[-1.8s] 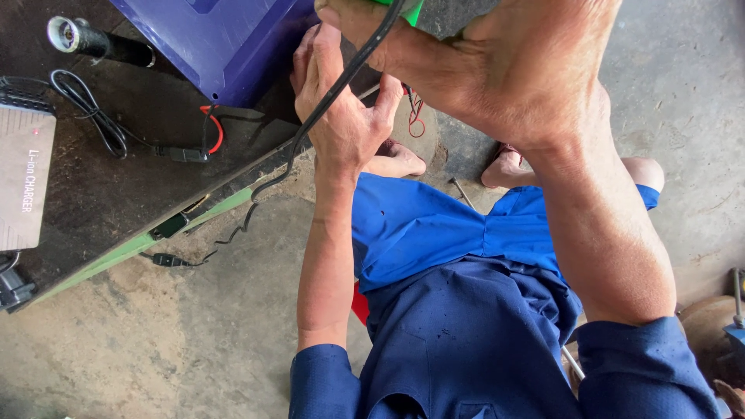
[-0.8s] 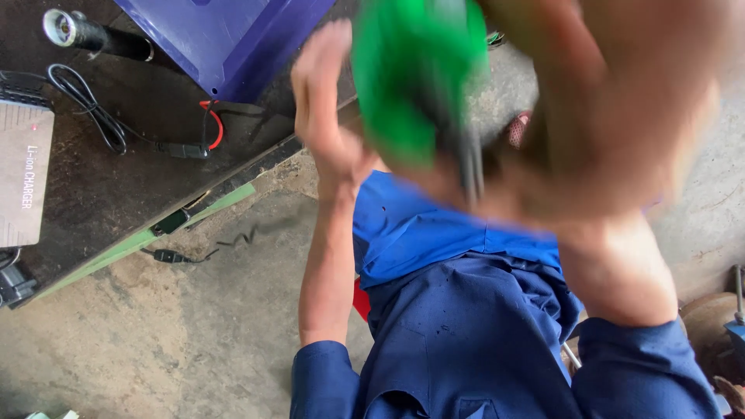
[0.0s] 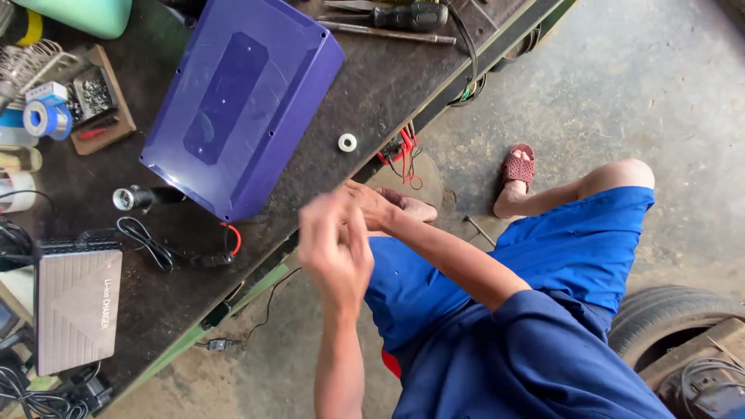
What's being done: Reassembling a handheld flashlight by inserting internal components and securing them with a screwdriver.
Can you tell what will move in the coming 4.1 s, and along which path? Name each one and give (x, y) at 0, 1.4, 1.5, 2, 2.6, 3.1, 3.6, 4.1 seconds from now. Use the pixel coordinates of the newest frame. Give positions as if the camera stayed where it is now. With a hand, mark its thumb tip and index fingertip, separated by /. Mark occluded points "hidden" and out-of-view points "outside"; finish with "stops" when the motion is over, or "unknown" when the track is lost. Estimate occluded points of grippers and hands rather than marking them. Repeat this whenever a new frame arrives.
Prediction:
small white plastic ring: (347, 142) (353, 133) (354, 133) (359, 132) (363, 130) (360, 126) (352, 140) (352, 138)
round metal rod: (387, 33) (377, 148) (373, 150) (367, 159) (363, 158) (366, 152) (367, 165) (370, 163)
left hand: (360, 210)/(356, 206) (345, 138)/(345, 127) (345, 140)/(348, 128) (349, 138)/(356, 129) (357, 136)/(357, 130) (355, 133)/(353, 124) (348, 146)/(346, 136) (346, 145)/(346, 143)
right hand: (327, 215)/(333, 212) (422, 184)/(399, 154) (417, 186)/(394, 155) (402, 194)/(373, 156) (394, 188)/(376, 156) (401, 179)/(375, 151) (395, 193)/(376, 166) (403, 182)/(379, 163)

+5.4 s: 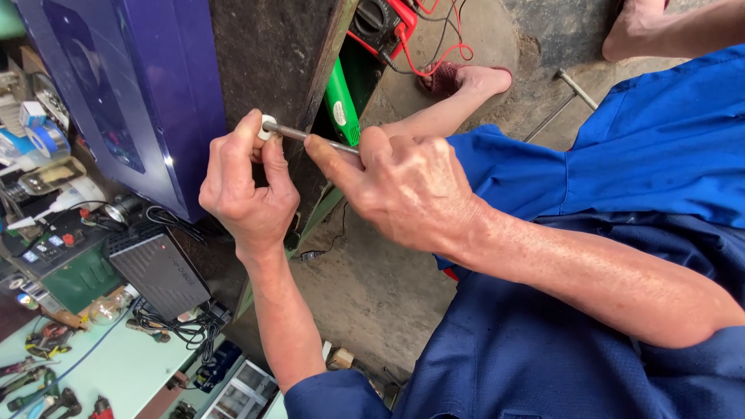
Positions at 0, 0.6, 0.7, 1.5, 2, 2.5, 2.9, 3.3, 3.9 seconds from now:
small white plastic ring: (267, 126) (268, 127) (271, 128) (267, 127) (267, 130) (269, 132) (269, 129) (266, 131) (257, 149)
round metal rod: (307, 137) (306, 143) (308, 144) (290, 144) (296, 150) (299, 149) (300, 141) (287, 140) (409, 87)
left hand: (267, 133)/(258, 117) (265, 132)/(261, 117) (266, 132)/(262, 118) (259, 132)/(264, 126) (264, 135)/(266, 133) (265, 134)/(265, 129) (269, 132)/(268, 131) (269, 134)/(263, 128) (268, 159)/(247, 142)
right hand: (362, 162)/(315, 138) (359, 164)/(314, 142) (358, 167)/(311, 145) (331, 168)/(317, 165) (327, 171)/(307, 163) (330, 158)/(309, 164) (337, 153)/(317, 136) (346, 172)/(327, 156) (457, 132)/(439, 105)

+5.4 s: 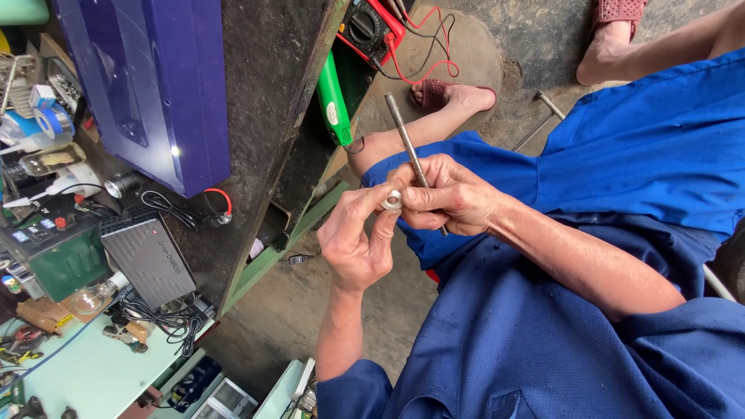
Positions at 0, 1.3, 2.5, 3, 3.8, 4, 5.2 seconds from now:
green heat gun: (333, 102) (333, 102) (333, 102) (333, 102) (319, 144) (395, 185) (339, 182)
small white plastic ring: (392, 200) (271, 93) (266, 91) (260, 96) (253, 101) (255, 99) (249, 107)
round metal rod: (413, 157) (355, 101) hidden hidden hidden hidden hidden
left hand: (394, 203)/(390, 187) (261, 94)/(269, 87) (272, 100)/(253, 76) (267, 106)/(244, 81) (261, 114)/(241, 87) (262, 110)/(243, 86) (245, 112)/(247, 94)
right hand: (398, 197)/(394, 202) (396, 123)/(379, 94) unknown

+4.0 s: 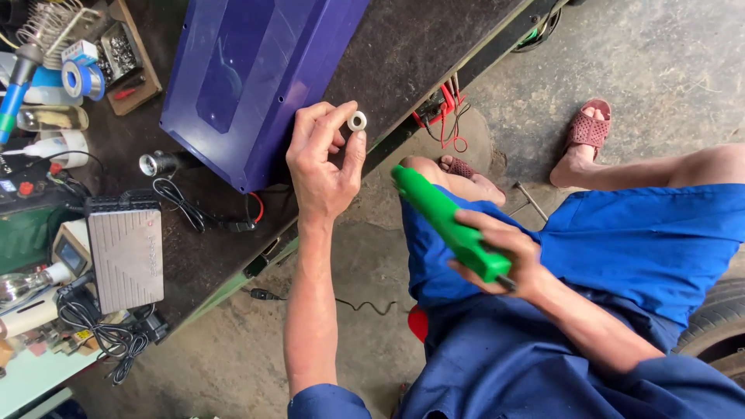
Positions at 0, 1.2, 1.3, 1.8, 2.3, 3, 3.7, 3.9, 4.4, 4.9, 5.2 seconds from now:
green heat gun: (452, 227) (468, 206) (469, 206) (469, 205) (466, 209) (466, 211) (468, 223) (477, 221) (474, 216) (471, 219) (481, 219)
left hand: (358, 131)/(354, 106) (349, 128)/(358, 114) (349, 129)/(358, 112) (342, 127)/(349, 104) (343, 123)/(348, 106) (341, 122)/(348, 116) (352, 122)/(362, 132) (354, 117)/(363, 132) (354, 115)/(362, 133) (355, 114)/(363, 134) (346, 121)/(355, 125)
right hand: (452, 272)/(472, 236) (474, 276)/(553, 227) (474, 276)/(553, 228) (472, 275)/(547, 228) (469, 274)/(537, 231) (479, 275)/(529, 235) (487, 287)/(522, 259) (496, 283)/(530, 256) (492, 278)/(525, 250) (492, 282)/(523, 255) (498, 282)/(531, 255)

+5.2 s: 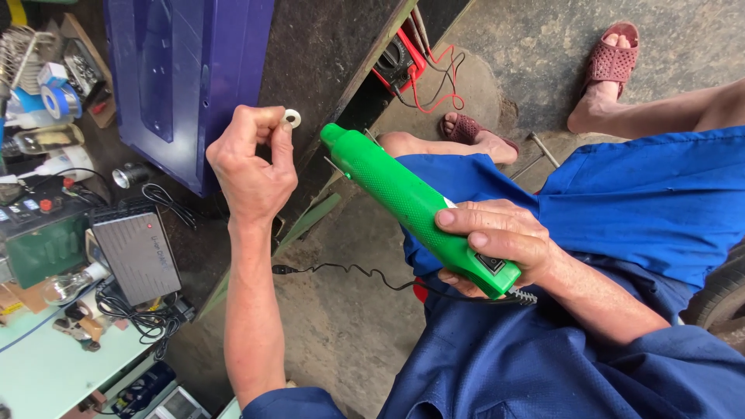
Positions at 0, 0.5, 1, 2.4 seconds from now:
green heat gun: (418, 208) (419, 209) (415, 200) (366, 196)
left hand: (278, 117)/(285, 121) (282, 110)/(300, 105) (286, 111)/(303, 114) (274, 134)/(265, 118)
right hand: (443, 271)/(469, 244) (444, 271)/(469, 243) (442, 263)/(465, 234) (384, 259)/(398, 210)

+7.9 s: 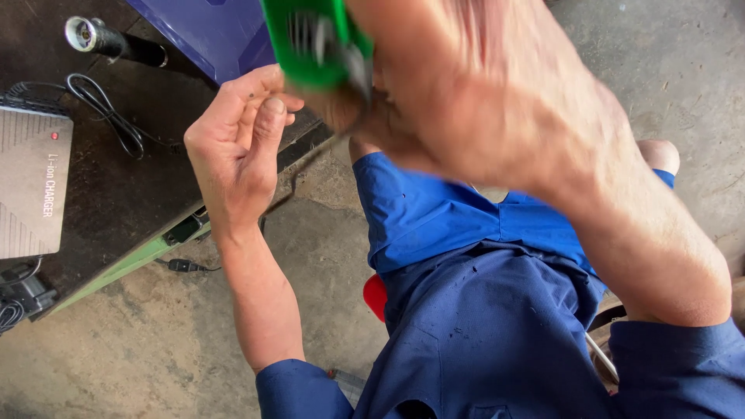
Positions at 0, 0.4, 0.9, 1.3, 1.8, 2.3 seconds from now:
small white plastic ring: hidden (362, 32) (362, 32) (362, 32) (362, 32) outside
left hand: (279, 103)/(288, 81) (354, 197)/(371, 207) (365, 105)/(349, 93) (376, 58)/(343, 46) outside outside

